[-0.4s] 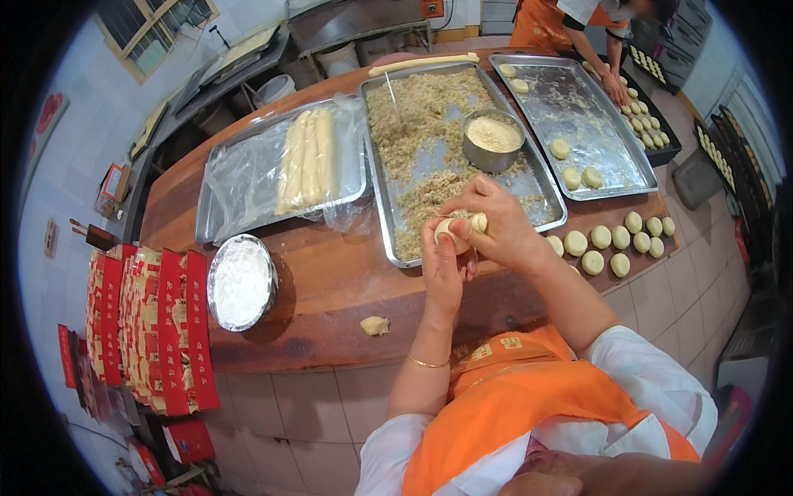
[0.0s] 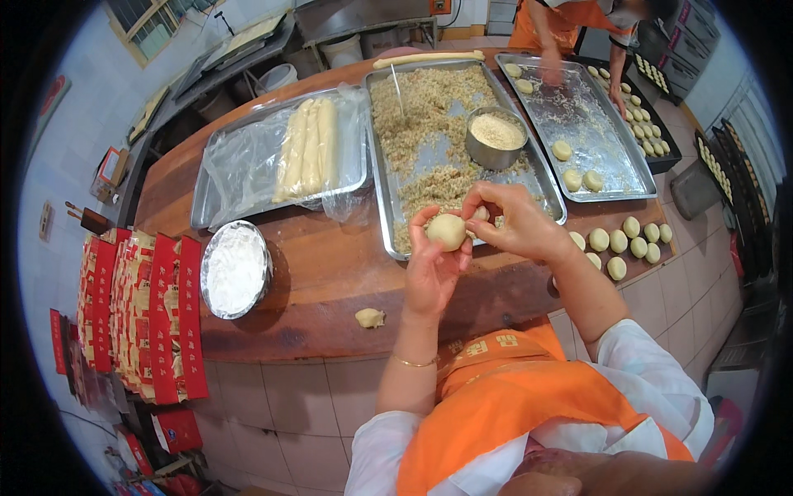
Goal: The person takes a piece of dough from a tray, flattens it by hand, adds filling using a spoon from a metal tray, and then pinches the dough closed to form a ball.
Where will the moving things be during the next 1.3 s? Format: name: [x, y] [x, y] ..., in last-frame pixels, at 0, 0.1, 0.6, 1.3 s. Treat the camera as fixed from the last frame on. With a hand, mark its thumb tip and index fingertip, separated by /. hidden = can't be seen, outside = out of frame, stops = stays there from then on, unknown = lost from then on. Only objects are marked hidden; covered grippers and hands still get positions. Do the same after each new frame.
filled dough ball: [446, 232] [442, 230] [444, 237] [436, 278]
left hand: [417, 222]/[436, 209] [419, 227]/[436, 213] [420, 225]/[446, 216] [452, 289]/[442, 259]
right hand: [469, 225]/[472, 215] [468, 228]/[472, 218] [466, 237]/[469, 230] [472, 268]/[472, 264]

